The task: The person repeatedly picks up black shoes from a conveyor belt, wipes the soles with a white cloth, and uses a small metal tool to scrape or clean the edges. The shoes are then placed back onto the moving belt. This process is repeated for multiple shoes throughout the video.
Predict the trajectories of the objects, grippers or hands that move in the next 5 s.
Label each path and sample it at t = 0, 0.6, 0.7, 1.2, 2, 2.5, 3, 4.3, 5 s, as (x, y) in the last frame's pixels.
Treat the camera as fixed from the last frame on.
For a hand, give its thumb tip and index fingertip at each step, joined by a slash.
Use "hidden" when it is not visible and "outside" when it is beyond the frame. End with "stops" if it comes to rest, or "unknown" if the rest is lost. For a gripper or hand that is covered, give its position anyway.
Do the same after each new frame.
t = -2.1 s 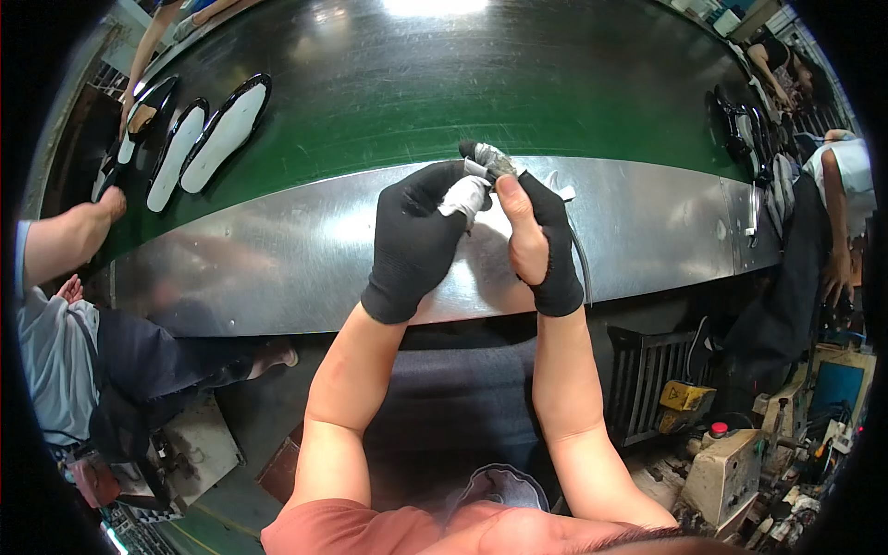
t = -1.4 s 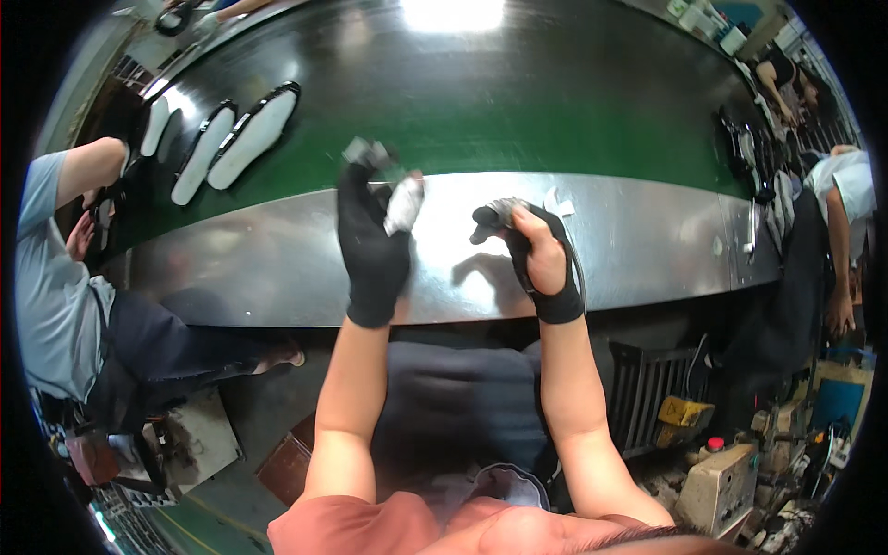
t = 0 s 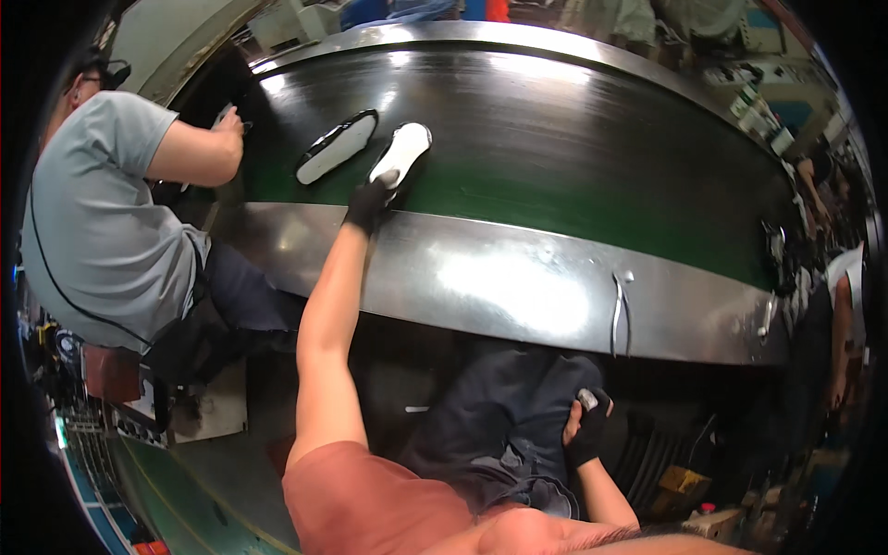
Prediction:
black patent shoe with white sole: (398, 160) (558, 438) (564, 433) (544, 428) (541, 435) (544, 432) (541, 426) (531, 424) (501, 462)
metal lasting pliers: (619, 301) (612, 289) (615, 291) (582, 420) (541, 423) (537, 422) (541, 421) (521, 425) (526, 501)
left hand: (398, 175)/(395, 177) (540, 417)/(544, 390) (555, 398)/(558, 381) (544, 392)/(551, 371) (527, 388)/(549, 389) (532, 385)/(547, 387) (535, 384)/(550, 385) (527, 406)/(538, 399) (508, 492)/(507, 436)
right hand: (579, 405)/(589, 393) (602, 322)/(618, 322) (606, 322)/(619, 323) (581, 446)/(565, 438) (541, 446)/(532, 464) (537, 445)/(522, 451) (539, 441)/(533, 457) (511, 442)/(512, 442) (503, 523)/(515, 505)

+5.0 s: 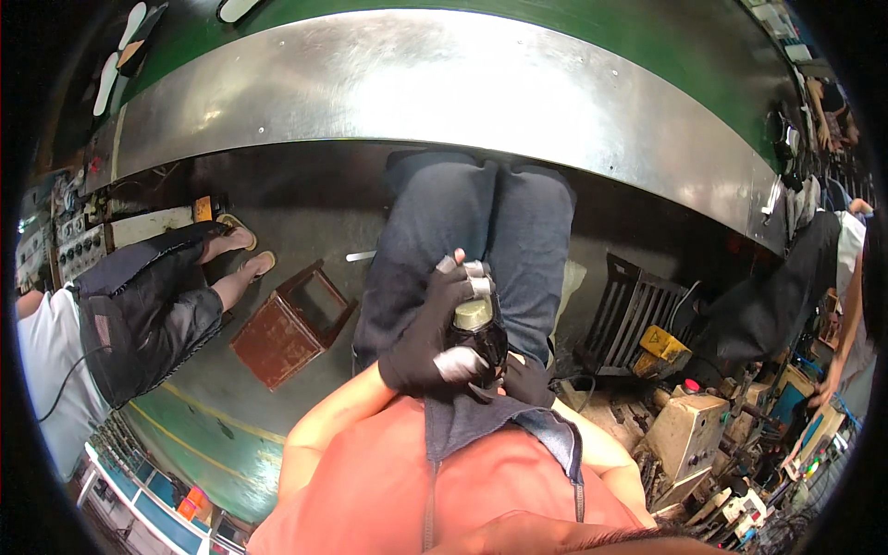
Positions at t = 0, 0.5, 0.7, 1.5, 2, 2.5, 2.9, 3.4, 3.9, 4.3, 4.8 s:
black patent shoe with white sole: (476, 327) (479, 261) (480, 263) (486, 259) (498, 258) (488, 261) (489, 258) (490, 259) (489, 253) (486, 260) (491, 270)
metal lasting pliers: (508, 364) (514, 247) (518, 250) (522, 245) (510, 261) (519, 270) (493, 305) (481, 317) (498, 323) (498, 319) (480, 343)
left hand: (488, 364)/(482, 282) (484, 237)/(465, 199) (481, 258)/(462, 216) (489, 273)/(467, 225) (490, 276)/(471, 232) (476, 227)/(472, 210) (492, 280)/(464, 213) (446, 273)/(484, 280) (472, 291)/(471, 277) (444, 291)/(470, 289) (476, 339)/(462, 283)
right hand: (483, 390)/(495, 368) (525, 248)/(507, 278) (532, 248)/(512, 277) (538, 245)/(509, 260) (519, 279)/(547, 280) (525, 268)/(538, 304) (512, 323)/(525, 300) (491, 339)/(510, 336) (514, 345)/(537, 338) (513, 339)/(531, 344) (497, 356)/(517, 344)

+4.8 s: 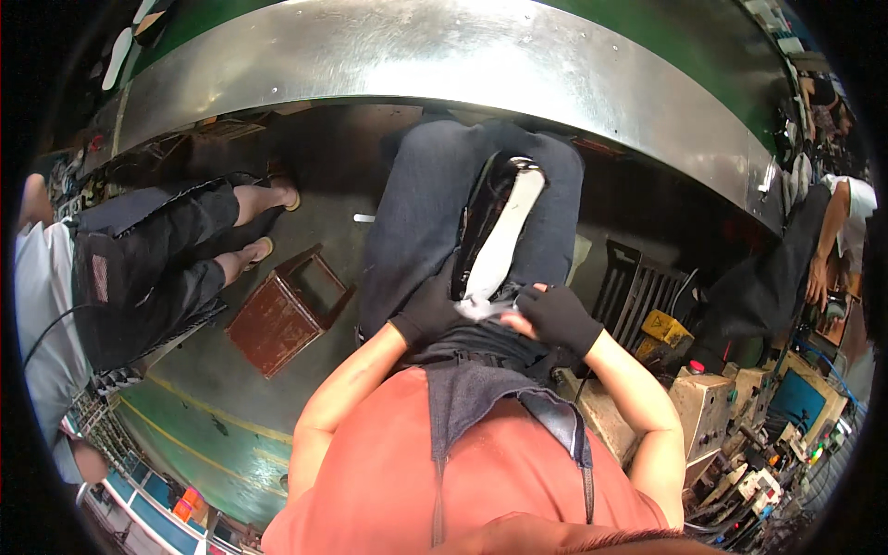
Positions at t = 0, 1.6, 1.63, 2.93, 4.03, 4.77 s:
black patent shoe with white sole: (499, 233) (504, 215) (505, 214) (504, 230) stops
metal lasting pliers: (488, 309) (514, 263) (514, 260) (523, 267) (490, 276) (440, 380)
left hand: (486, 304)/(470, 248) (474, 237)/(456, 204) (477, 240)/(456, 204) (469, 220)/(477, 204) (502, 275)/(478, 206) (501, 285)/(478, 204)
right hand: (507, 322)/(527, 311) (531, 277)/(551, 270) (531, 280)/(552, 279) (534, 286)/(541, 293) (506, 313)/(538, 302) (484, 357)/(505, 337)

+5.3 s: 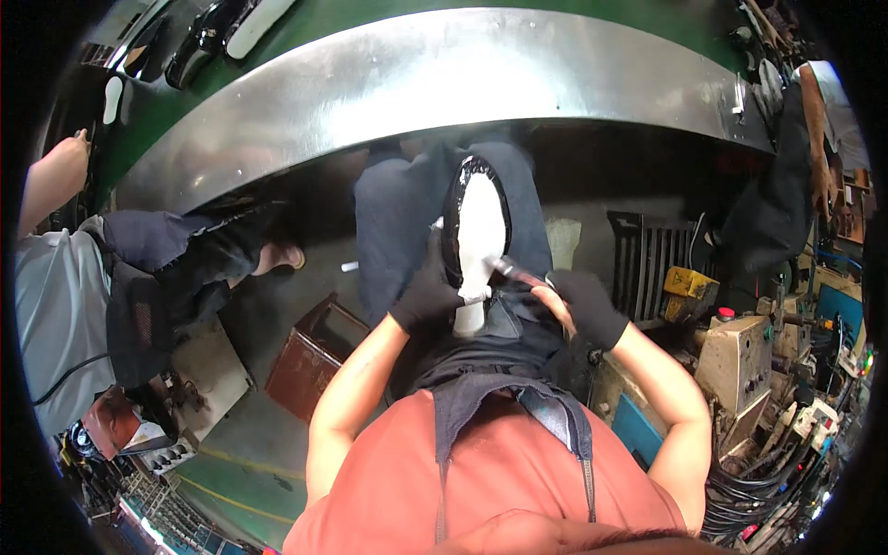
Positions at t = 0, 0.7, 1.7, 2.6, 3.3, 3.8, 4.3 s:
black patent shoe with white sole: (476, 243) outside stops
black patent shoe with white sole: (258, 24) (258, 24) (301, 51) (486, 214) (466, 227) stops
metal lasting pliers: (519, 275) (529, 254) (528, 248) (525, 230) (479, 227) (480, 218) (488, 222)
left hand: (487, 296)/(448, 216) (380, 85)/(377, 58) (258, 95)/(258, 79) (477, 133)/(512, 152) (450, 162)/(475, 166) (455, 152)/(477, 160) (458, 163)/(475, 164)
right hand: (533, 292)/(546, 295) (535, 263)/(529, 293) (535, 258)/(522, 287) (546, 240)/(515, 256) (494, 261)/(480, 272) (482, 244)/(482, 257) (495, 248)/(498, 277)

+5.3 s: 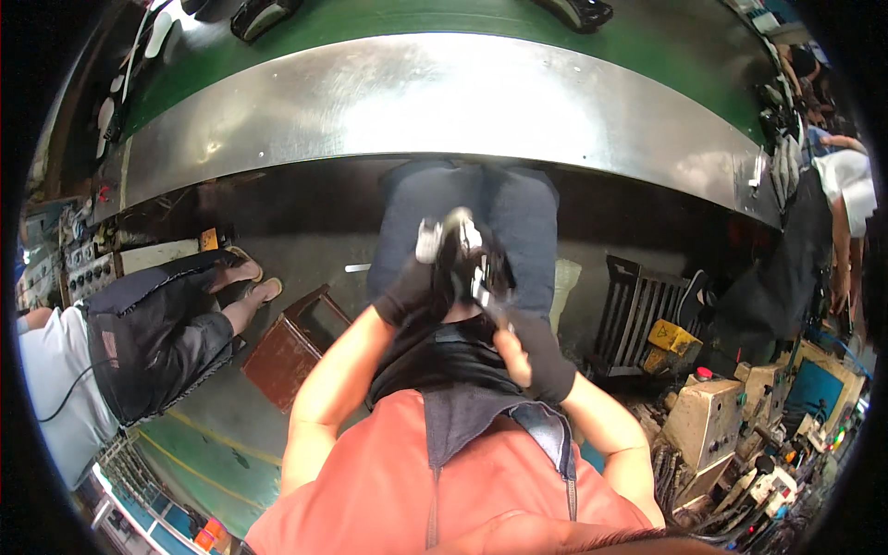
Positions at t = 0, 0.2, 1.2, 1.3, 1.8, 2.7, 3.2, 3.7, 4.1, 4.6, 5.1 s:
black patent shoe with white sole: (469, 264) (478, 257) (470, 259) (470, 258) (489, 252) (475, 253) (478, 264) (485, 256) (486, 262) stops
metal lasting pliers: (490, 302) (507, 242) (508, 235) (509, 236) (504, 268) (532, 242) (498, 320) (483, 320) (463, 355) (473, 328) (512, 316)
left hand: (422, 220)/(472, 226) (475, 246)/(462, 218) (460, 227)/(449, 207) (471, 259)/(447, 221) (480, 275)/(460, 238) (474, 235)/(447, 201) (444, 313)/(455, 301) (456, 298)/(457, 285) (476, 323)/(474, 288) (473, 333)/(471, 300) (476, 331)/(441, 287)
right hand: (496, 332)/(488, 331) (512, 257)/(498, 286) (510, 241)/(510, 271) (513, 242)/(509, 270) (516, 284)/(526, 296) (542, 259)/(580, 259) (511, 335)/(521, 338) (498, 333)/(520, 330) (486, 355)/(504, 339) (494, 343)/(506, 336) (507, 340)/(513, 349)

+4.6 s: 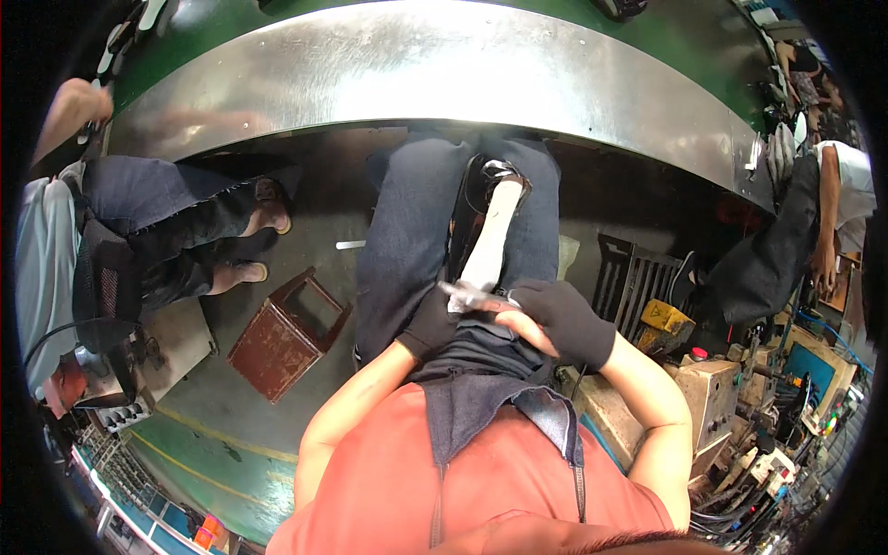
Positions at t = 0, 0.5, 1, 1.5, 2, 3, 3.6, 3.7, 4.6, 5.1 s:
black patent shoe with white sole: (487, 233) (485, 236) (460, 260) (491, 239) (480, 222) (497, 234) stops
metal lasting pliers: (480, 301) (517, 290) (525, 300) (531, 270) (495, 260) (510, 260) (512, 269) (488, 290) (454, 315) (485, 302)
left hand: (473, 309)/(470, 275) (478, 307)/(441, 261) (409, 322)/(395, 269) (463, 261)/(443, 223) (471, 266)/(442, 223) (455, 213)/(489, 218) (472, 227)/(480, 208) (487, 231)/(485, 205) (501, 280)/(469, 205) (492, 289)/(459, 205)
right hand: (504, 317)/(514, 310) (513, 315)/(518, 324) (523, 320)/(525, 324) (544, 296)/(541, 313) (509, 274)/(534, 261) (523, 273)/(535, 293) (515, 296)/(533, 298) (508, 303)/(530, 293) (483, 337)/(518, 322) (498, 327)/(524, 311)

